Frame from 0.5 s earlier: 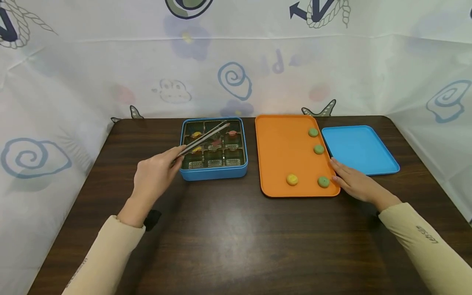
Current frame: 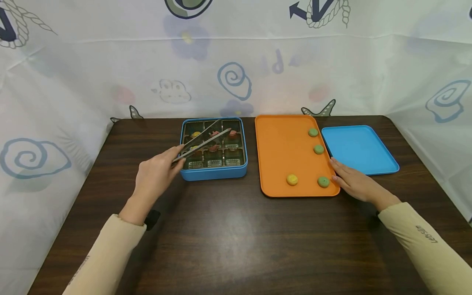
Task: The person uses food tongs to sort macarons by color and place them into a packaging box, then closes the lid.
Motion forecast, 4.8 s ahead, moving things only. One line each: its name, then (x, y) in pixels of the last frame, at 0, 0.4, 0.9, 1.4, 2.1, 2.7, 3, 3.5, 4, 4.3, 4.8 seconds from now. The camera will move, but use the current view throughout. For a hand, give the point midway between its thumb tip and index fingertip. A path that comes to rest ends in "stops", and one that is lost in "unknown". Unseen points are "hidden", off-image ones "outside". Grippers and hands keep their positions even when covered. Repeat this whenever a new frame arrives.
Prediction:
metal food tongs: (200, 142) (215, 142) (252, 155) (274, 172) (280, 180) (279, 181) (278, 181) (267, 164) (242, 144) (227, 144) (216, 144)
left hand: (178, 153) (193, 153) (227, 163) (250, 176) (256, 184) (255, 186) (254, 184) (242, 170) (219, 154) (206, 153) (196, 154)

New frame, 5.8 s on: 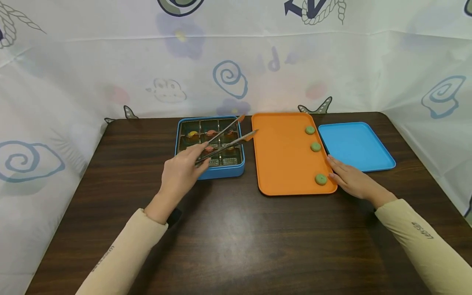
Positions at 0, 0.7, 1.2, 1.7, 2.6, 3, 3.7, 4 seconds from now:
metal food tongs: (223, 142) (273, 169) (296, 179) (303, 180) (307, 180) (307, 179) (304, 175) (301, 174)
left hand: (204, 152) (250, 175) (272, 183) (281, 183) (283, 183) (283, 182) (280, 180) (278, 178)

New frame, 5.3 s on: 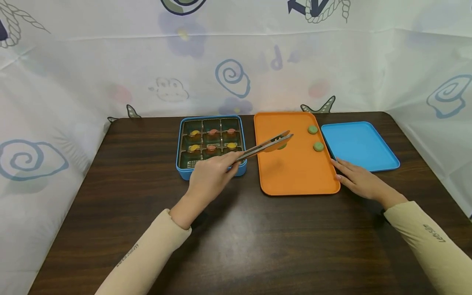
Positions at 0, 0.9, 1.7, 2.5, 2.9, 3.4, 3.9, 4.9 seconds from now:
metal food tongs: (261, 148) (217, 152) (217, 157) (272, 139) (300, 130) stops
left hand: (236, 159) (192, 165) (195, 168) (252, 147) (280, 138) (289, 138) stops

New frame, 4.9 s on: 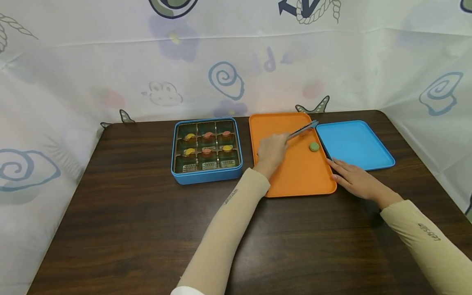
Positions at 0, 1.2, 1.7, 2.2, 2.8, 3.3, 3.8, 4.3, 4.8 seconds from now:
metal food tongs: (297, 133) (276, 147) (219, 151) (185, 163) (185, 166) (206, 158) (261, 159) (290, 152) (300, 147)
left hand: (283, 140) (247, 155) (193, 165) (160, 176) (161, 178) (184, 170) (238, 168) (270, 158) (282, 154)

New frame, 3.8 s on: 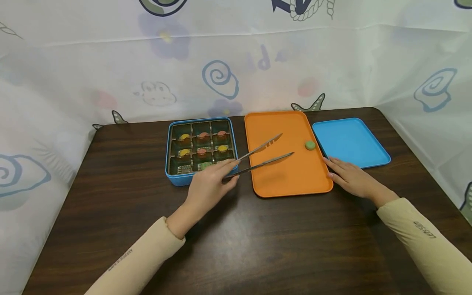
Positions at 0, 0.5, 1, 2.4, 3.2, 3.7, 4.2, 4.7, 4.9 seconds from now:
metal food tongs: (256, 159) (286, 151) (295, 146) (296, 148) (291, 137) (268, 130) (204, 141) (163, 163) (155, 167)
left hand: (233, 168) (265, 158) (278, 153) (277, 154) (268, 145) (242, 140) (180, 153) (138, 178) (130, 180)

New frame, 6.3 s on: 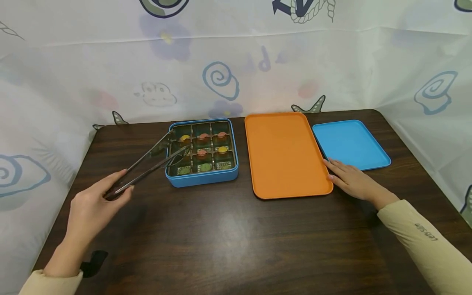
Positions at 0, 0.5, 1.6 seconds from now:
metal food tongs: (149, 163) (131, 153) hidden
left hand: (122, 180) (113, 169) unknown

